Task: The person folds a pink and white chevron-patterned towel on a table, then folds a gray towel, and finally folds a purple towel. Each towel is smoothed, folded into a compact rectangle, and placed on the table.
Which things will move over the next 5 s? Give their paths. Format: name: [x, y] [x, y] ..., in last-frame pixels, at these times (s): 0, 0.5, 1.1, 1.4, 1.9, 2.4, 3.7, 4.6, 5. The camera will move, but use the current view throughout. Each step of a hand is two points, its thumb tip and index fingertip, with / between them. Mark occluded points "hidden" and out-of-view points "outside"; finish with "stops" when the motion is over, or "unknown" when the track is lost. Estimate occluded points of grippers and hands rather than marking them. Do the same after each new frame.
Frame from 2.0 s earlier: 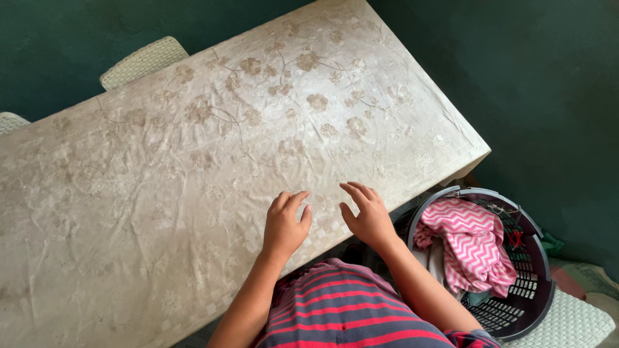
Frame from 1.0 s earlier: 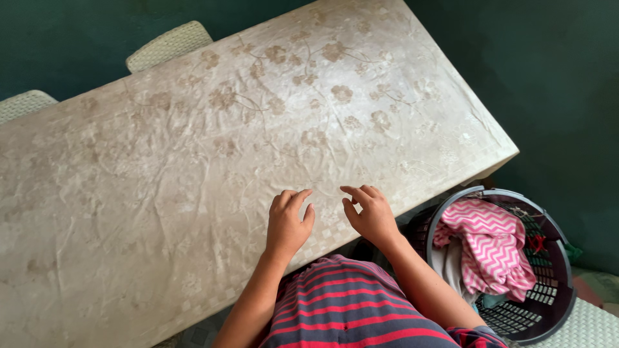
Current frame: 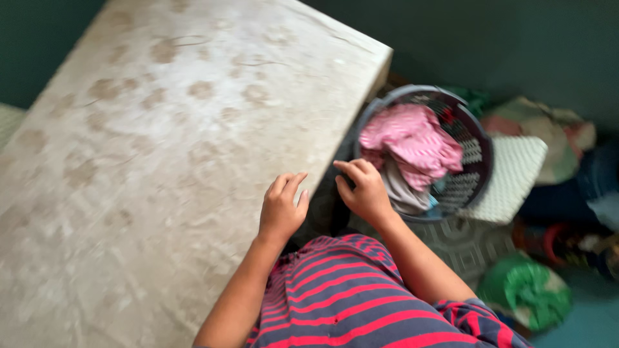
pink and white chevron towel: [411, 142] [426, 129] [415, 128] [394, 131] [230, 159] [109, 212] [109, 219] [118, 261] [141, 248]
left hand: [305, 191]/[305, 173] [391, 158]/[399, 137] [389, 158]/[392, 136] [387, 145]/[383, 124] [201, 176]/[206, 151] outside/[5, 298] [49, 347]/outside [110, 335]/[114, 327] [131, 332]/[140, 324]
right hand: [338, 179]/[337, 164] [410, 170]/[420, 151] [424, 153]/[417, 158] [402, 157]/[395, 154] [317, 153]/[335, 116] [171, 154]/[164, 137] [139, 244]/[125, 234] [134, 330]/[111, 332] [235, 171]/[226, 158]

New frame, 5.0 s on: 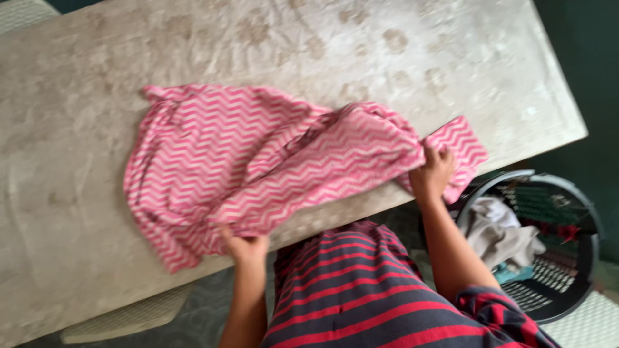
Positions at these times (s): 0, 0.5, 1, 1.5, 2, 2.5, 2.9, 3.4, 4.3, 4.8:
pink and white chevron towel: [295, 159] [299, 141] [310, 151] [309, 139] [321, 127] [328, 138] [342, 155] [372, 144] [373, 127] [364, 123]
left hand: [234, 214]/[242, 213] [283, 157]/[288, 153] [320, 204]/[321, 210] [318, 161]/[317, 156] [320, 115]/[320, 108] [343, 112]/[336, 94] [366, 116]/[360, 122] [406, 129]/[402, 93] [434, 50]/[444, 35] [371, 2]/outside
right hand: [418, 161]/[422, 146] [431, 76]/[427, 65] [452, 156]/[461, 145] [380, 138]/[377, 116] [404, 98]/[411, 79] [497, 85]/[488, 96] [448, 72]/[464, 49] [487, 61]/[484, 57] [496, 76]/[493, 61] [505, 12]/[502, 11]

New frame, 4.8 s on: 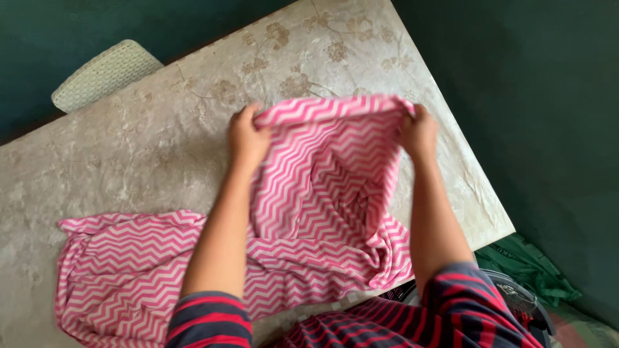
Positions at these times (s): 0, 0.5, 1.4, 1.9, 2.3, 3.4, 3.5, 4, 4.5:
pink and white chevron towel: [276, 237] [278, 242] [259, 259] [241, 266] [224, 246] [146, 278] [150, 280] [175, 235] [182, 260]
left hand: [266, 124]/[255, 104] [268, 228]/[253, 207] outside outside [35, 340]/[3, 336] outside outside outside outside
right hand: [407, 116]/[407, 113] [352, 195]/[356, 175] [186, 347]/[177, 339] outside [124, 316]/[124, 308] outside outside/[3, 338] outside outside

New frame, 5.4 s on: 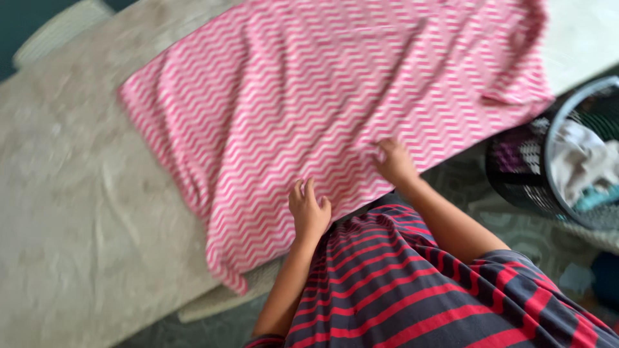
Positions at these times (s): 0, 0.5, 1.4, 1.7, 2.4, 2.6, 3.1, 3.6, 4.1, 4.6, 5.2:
pink and white chevron towel: [324, 111] [302, 110] [351, 51] [358, 52] [368, 36] [349, 62] [349, 62] [326, 96] [318, 112] [326, 133] [329, 134]
left hand: [323, 197]/[310, 175] [395, 163]/[396, 140] [385, 6]/outside outside outside outside [429, 116]/[425, 91] [420, 164]/[424, 141] [388, 217]/[385, 221] [367, 219]/[365, 213] [334, 240]/[330, 233]
right hand: [374, 158]/[374, 144] [474, 135]/[480, 129] [443, 12]/outside outside outside outside [447, 98]/[455, 72] [502, 140]/[535, 133] [521, 134]/[497, 142] [532, 145]/[513, 146] [574, 157]/[566, 154]

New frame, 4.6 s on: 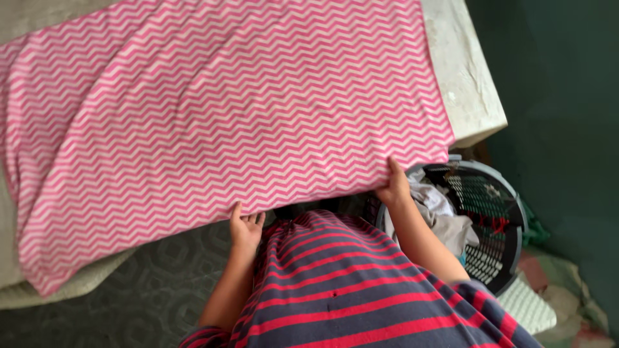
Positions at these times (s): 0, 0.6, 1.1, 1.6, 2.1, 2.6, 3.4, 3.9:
pink and white chevron towel: [222, 116] [224, 118] [223, 86] [228, 70] [219, 78] [219, 78] [213, 68] [224, 60]
left hand: [238, 202]/[243, 198] [199, 218]/[201, 211] [158, 166]/[147, 170] [161, 94]/[157, 100] [186, 133]/[181, 131] [120, 202]/[98, 199] [2, 217]/outside [3, 136]/outside
right hand: [392, 154]/[382, 153] [420, 169]/[418, 165] [432, 121]/[423, 116] [416, 44]/[409, 52] [293, 87]/[295, 67] [150, 156]/[139, 149] [103, 181]/[90, 170] [51, 100]/[47, 99]

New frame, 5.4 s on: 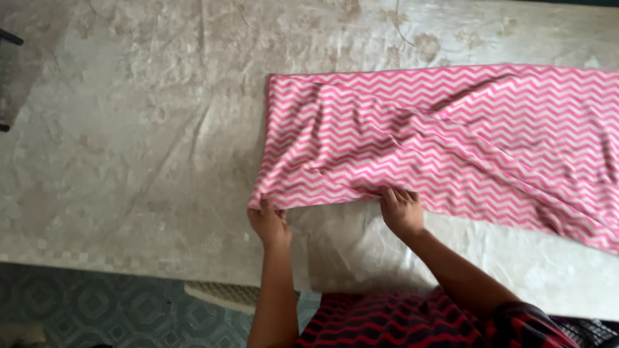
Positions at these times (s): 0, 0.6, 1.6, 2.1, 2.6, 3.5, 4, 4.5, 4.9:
pink and white chevron towel: [459, 145] [468, 168] [408, 161] [416, 180] [423, 177] [396, 164] [398, 174] [412, 164] [415, 170]
left hand: [265, 196]/[261, 195] [333, 226]/[310, 213] [556, 246]/[567, 231] [573, 270]/[568, 259] [556, 237]/[551, 230] [548, 158]/[552, 143] [583, 211]/[598, 196] [567, 149]/[568, 136] [565, 124]/[566, 118]
right hand: [383, 200]/[383, 193] [381, 230]/[374, 222] outside outside outside outside outside outside outside

